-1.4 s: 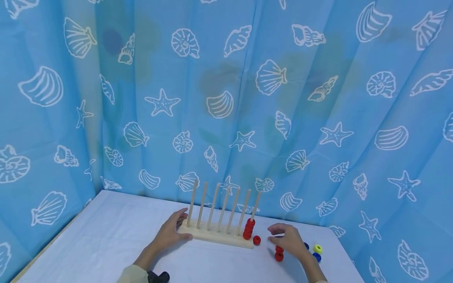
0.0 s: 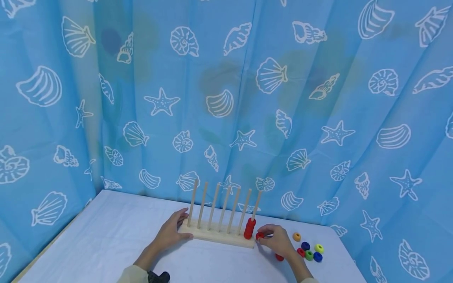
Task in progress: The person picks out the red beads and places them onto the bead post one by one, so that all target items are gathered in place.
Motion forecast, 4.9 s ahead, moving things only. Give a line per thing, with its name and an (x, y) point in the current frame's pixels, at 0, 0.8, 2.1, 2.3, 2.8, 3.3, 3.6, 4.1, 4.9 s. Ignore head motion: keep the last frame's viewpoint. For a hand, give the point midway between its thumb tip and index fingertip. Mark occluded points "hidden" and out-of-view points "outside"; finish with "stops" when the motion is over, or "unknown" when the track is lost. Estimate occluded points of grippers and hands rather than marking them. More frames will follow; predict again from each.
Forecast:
red bead: (260, 237) (266, 224) (266, 188) (263, 188) (261, 190) (258, 196) (257, 204) (253, 216) (253, 216)
right hand: (260, 231) (266, 219) (267, 187) (264, 187) (262, 188) (261, 194) (258, 201) (256, 212) (256, 212)

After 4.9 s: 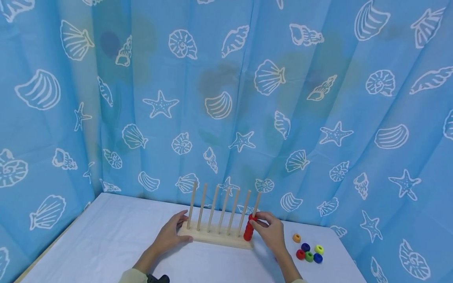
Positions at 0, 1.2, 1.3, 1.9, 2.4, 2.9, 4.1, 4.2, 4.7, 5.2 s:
red bead: (280, 249) (280, 249) (280, 249) (280, 249) (280, 249) (281, 249) (281, 239) (282, 236) (281, 227) (280, 217)
right hand: (255, 214) (256, 215) (256, 215) (274, 226) (281, 238) (283, 241) (280, 233) (281, 231) (280, 223) (279, 214)

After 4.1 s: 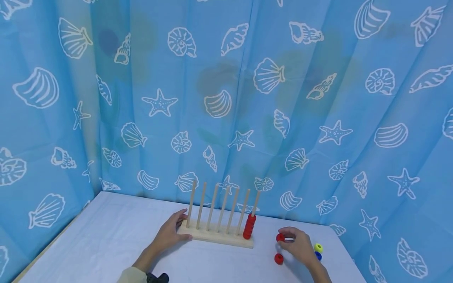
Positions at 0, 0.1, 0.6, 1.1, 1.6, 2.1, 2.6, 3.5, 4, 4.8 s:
red bead: (280, 237) (281, 234) (280, 226) (279, 216) (277, 206) (274, 197) (265, 191) (260, 189) (259, 193) (255, 206)
right hand: (279, 232) (280, 229) (279, 222) (279, 212) (278, 203) (274, 195) (267, 188) (262, 187) (261, 191) (258, 202)

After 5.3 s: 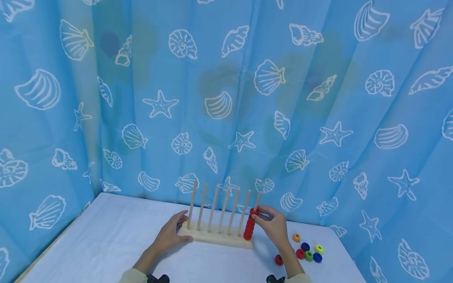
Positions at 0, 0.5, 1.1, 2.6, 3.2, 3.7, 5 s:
red bead: (279, 259) (279, 259) (279, 259) (279, 259) (279, 259) (279, 260) (278, 221)
right hand: (257, 208) (256, 210) (257, 211) (279, 237) (280, 249) (279, 253) (279, 216)

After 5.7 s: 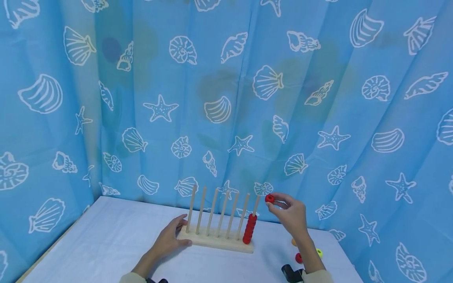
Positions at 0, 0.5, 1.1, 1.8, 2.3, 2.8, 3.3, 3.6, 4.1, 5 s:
red bead: (270, 199) (263, 193) (260, 194) (258, 198) (256, 207) (255, 212) stops
right hand: (271, 197) (265, 191) (263, 192) (262, 196) (259, 204) (257, 209) (257, 210) (257, 210) (267, 214) (296, 241)

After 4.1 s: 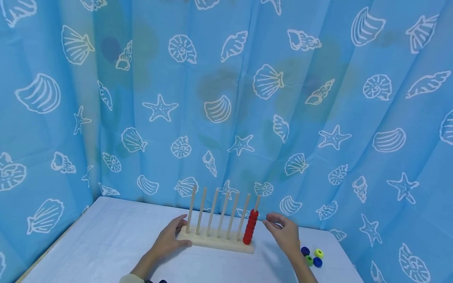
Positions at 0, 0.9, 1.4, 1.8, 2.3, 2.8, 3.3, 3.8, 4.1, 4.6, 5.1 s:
red bead: (300, 258) (300, 258) (300, 258) (300, 258) (297, 248) (292, 237) (288, 226) (283, 220) (279, 212) (269, 200) (262, 195)
right hand: (267, 215) (297, 241) (297, 248) (297, 252) (294, 243) (290, 233) (288, 221) (283, 215) (280, 208) (271, 197) (265, 193)

